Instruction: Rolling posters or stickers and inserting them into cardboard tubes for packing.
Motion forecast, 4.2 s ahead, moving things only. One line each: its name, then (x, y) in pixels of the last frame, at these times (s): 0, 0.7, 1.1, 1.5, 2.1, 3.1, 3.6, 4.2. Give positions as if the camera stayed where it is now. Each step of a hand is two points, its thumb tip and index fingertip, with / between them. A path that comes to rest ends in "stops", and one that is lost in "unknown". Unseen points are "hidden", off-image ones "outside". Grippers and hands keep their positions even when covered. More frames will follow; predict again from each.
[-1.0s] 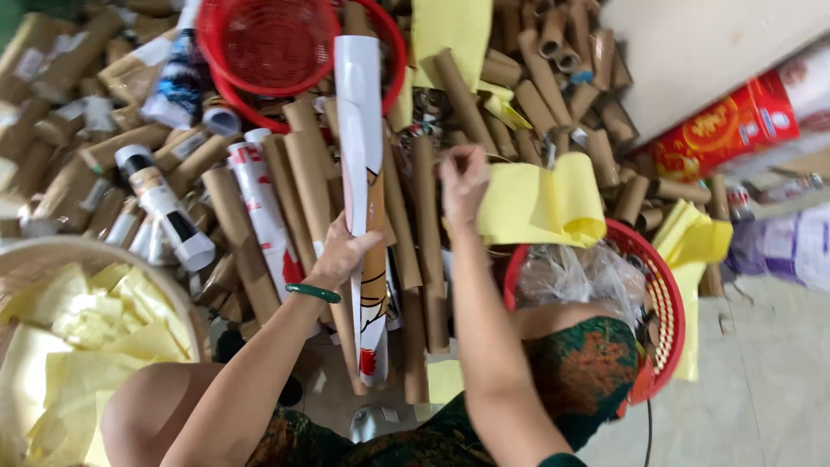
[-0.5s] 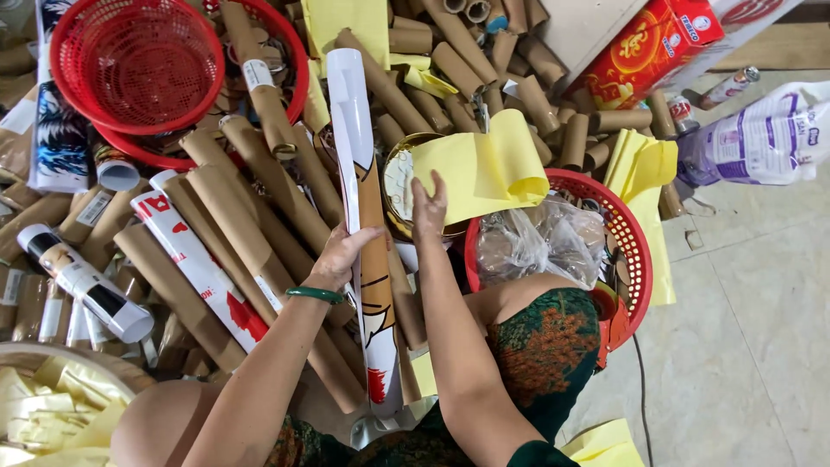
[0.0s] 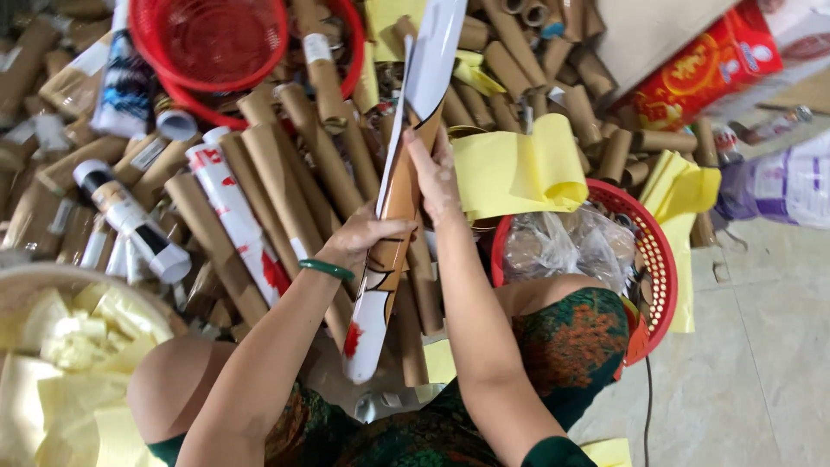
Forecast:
rolled white poster with orange cartoon print: (402, 189) (205, 153) (208, 150) (208, 164) (233, 167) (241, 185) (237, 175) (128, 145)
left hand: (409, 224)/(409, 211) (232, 142)/(216, 137) (222, 139)/(222, 137) (198, 142)/(212, 144) (214, 147)/(234, 150) (194, 162)/(228, 154) (186, 147)/(236, 141) (62, 146)/(122, 94)
right hand: (409, 138)/(435, 127) (314, 273)/(313, 261) (327, 248)/(331, 245) (439, 184)/(442, 176) (424, 199)/(424, 199) (382, 262)/(364, 232) (393, 289)/(377, 276) (392, 234)/(369, 232)

